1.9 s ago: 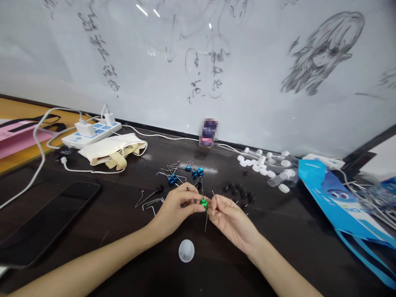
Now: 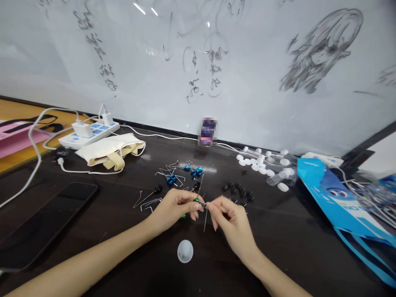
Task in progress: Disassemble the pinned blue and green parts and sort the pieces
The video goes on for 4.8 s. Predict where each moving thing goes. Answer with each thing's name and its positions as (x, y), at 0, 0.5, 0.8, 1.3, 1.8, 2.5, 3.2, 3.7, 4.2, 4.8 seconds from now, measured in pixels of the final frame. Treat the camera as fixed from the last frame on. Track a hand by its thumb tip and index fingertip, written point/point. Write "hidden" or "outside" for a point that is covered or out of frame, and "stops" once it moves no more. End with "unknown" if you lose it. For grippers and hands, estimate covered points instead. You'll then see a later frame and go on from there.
green part with bent wire pin: (197, 200) (199, 203) (197, 203) (199, 206) (197, 212) (196, 205) (189, 211) (189, 212) (192, 204) hidden
thin silver rod tool: (207, 204) (207, 206) (207, 206) (207, 208) (205, 211) (202, 206) (204, 208) (202, 208) (211, 191) (214, 187)
left hand: (204, 205)/(205, 209) (202, 203)/(200, 213) (201, 201)/(199, 212) (201, 207)/(201, 216) (197, 211)/(202, 211) (199, 202)/(199, 211) (200, 199)/(197, 214) (202, 203)/(197, 216) (199, 206)/(195, 217) (199, 233)/(199, 241)
right hand: (209, 205)/(211, 219) (214, 206)/(208, 211) (209, 207)/(205, 217) (208, 208)/(202, 223) (210, 201)/(208, 226) (208, 208)/(201, 216) (209, 210)/(201, 201) (210, 211)/(201, 207) (218, 195)/(214, 204) (221, 190)/(217, 198)

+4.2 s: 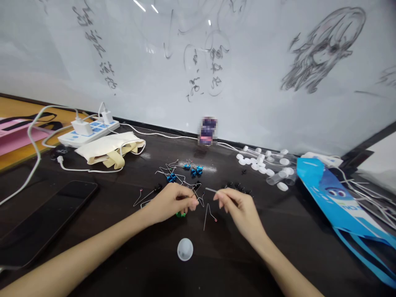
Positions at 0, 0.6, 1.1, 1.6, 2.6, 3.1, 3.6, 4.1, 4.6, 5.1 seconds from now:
green part with bent wire pin: (192, 203) hidden hidden (201, 209) stops
thin silver rod tool: (212, 191) (215, 186) (210, 190) (212, 185) (216, 182) (209, 191) (208, 194) (207, 194) (208, 195) (213, 201)
blue part with bent wire pin: (187, 167) (187, 167) (187, 167) (190, 166) (190, 160) (200, 188) (201, 190) (201, 190) (202, 192) (203, 207)
left hand: (200, 205)/(195, 216) (199, 232)/(199, 239) (200, 215)/(196, 201) (192, 177)/(192, 176) (189, 158)/(192, 156) (201, 183)/(204, 187) (203, 189)/(206, 195) (206, 197)/(206, 193) (208, 198)/(208, 201) (212, 198)/(209, 212)
right hand: (218, 194)/(214, 203) (221, 189)/(217, 197) (216, 192)/(212, 200) (217, 187)/(211, 196) (220, 186)/(214, 193) (215, 194)/(209, 199) (214, 197)/(208, 200) (214, 195)/(208, 200) (213, 195)/(207, 203) (219, 204)/(211, 202)

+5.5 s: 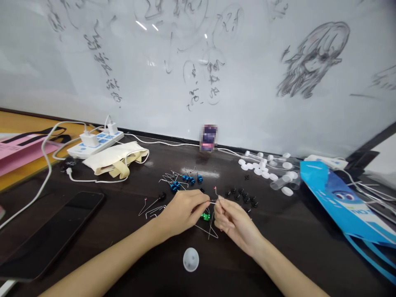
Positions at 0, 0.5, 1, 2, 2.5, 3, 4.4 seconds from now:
thin silver rod tool: (213, 202) (213, 203) (216, 202) (212, 204) (213, 202) (212, 203) (222, 187)
left hand: (208, 202)/(210, 209) (209, 202)/(209, 207) (206, 203)/(209, 207) (210, 201)/(207, 213) (209, 204)/(210, 212) (207, 201)/(211, 205) (200, 201)/(194, 211)
right hand: (221, 197)/(218, 215) (220, 200)/(211, 217) (223, 195)/(219, 219) (221, 206)/(211, 204) (219, 204)/(214, 214) (219, 199)/(213, 214) (230, 190)/(224, 193)

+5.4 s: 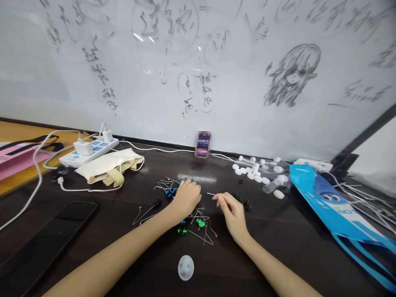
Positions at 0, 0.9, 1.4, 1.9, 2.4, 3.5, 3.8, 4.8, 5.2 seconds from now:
thin silver rod tool: (212, 194) (210, 213) (207, 212) (209, 201) (208, 205) (207, 209) (204, 213) (208, 201) (209, 205)
black part with bent wire pin: hidden (205, 202) (196, 199) (195, 194) (199, 203) (200, 206) (197, 206) (194, 202) hidden
left hand: (202, 195)/(200, 198) (206, 200)/(209, 198) (202, 193)/(200, 204) (202, 197)/(206, 192) (209, 213)/(200, 206) (208, 211)/(201, 208) (205, 204)/(201, 212) (204, 199)/(202, 205) (204, 204)/(208, 210)
right hand: (220, 197)/(213, 200) (215, 208)/(208, 216) (213, 205)/(204, 213) (217, 203)/(214, 214) (213, 208)/(207, 215) (210, 208)/(209, 226) (206, 217)/(203, 225) (218, 205)/(211, 203) (213, 202)/(213, 215)

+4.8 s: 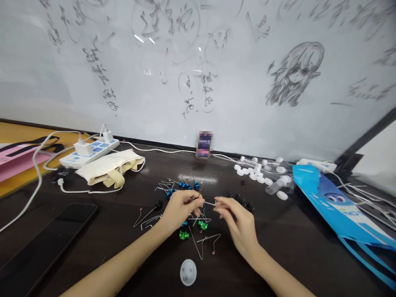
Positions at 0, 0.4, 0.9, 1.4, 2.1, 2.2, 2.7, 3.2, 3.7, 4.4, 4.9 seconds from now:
thin silver rod tool: (210, 204) (211, 208) (210, 208) (207, 207) (208, 211) (208, 206) (209, 211) (210, 214) (208, 211) (208, 206) (210, 202)
black part with bent wire pin: (196, 205) hidden hidden hidden (197, 217) (197, 212) (197, 218) (199, 219) (197, 215) hidden hidden
left hand: (206, 202)/(204, 207) (207, 206)/(210, 213) (208, 204)/(206, 212) (206, 204)/(204, 212) (208, 209)/(205, 217) (206, 204)/(204, 211) (208, 208)/(205, 215) (210, 213)/(206, 220) (206, 210)/(202, 215) (197, 236)/(196, 251) (194, 203)/(191, 203)
right hand: (221, 207)/(213, 206) (216, 204)/(216, 218) (218, 208)/(210, 199) (213, 212)/(205, 213) (214, 215)/(208, 215) (223, 206)/(211, 214) (220, 213)/(212, 211) (217, 216)/(212, 219) (212, 207)/(214, 222) (213, 204)/(215, 216) (215, 202)/(216, 213)

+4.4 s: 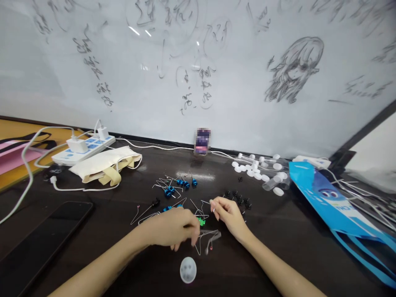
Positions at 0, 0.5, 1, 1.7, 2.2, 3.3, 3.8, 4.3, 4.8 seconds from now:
thin silver rod tool: (206, 202) (208, 199) (208, 196) (213, 193) (207, 206) (207, 206) stops
blue part with bent wire pin: (194, 182) (194, 182) (194, 182) (196, 189) (199, 201) (200, 209) (199, 210) (197, 206) (198, 210)
left hand: (195, 232)/(194, 247) (192, 199)/(189, 199) (186, 183)/(188, 187) (201, 190)/(198, 187) (204, 204)/(204, 203) (204, 203)/(208, 204) (204, 204)/(208, 209) (199, 207)/(206, 210) (205, 207)/(204, 220)
right hand: (211, 200)/(213, 212) (213, 198)/(214, 209) (213, 196)/(213, 207) (219, 196)/(216, 201) (214, 211)/(212, 215) (213, 211)/(211, 217) (211, 210)/(212, 218) (211, 206)/(210, 216) (211, 210)/(211, 220)

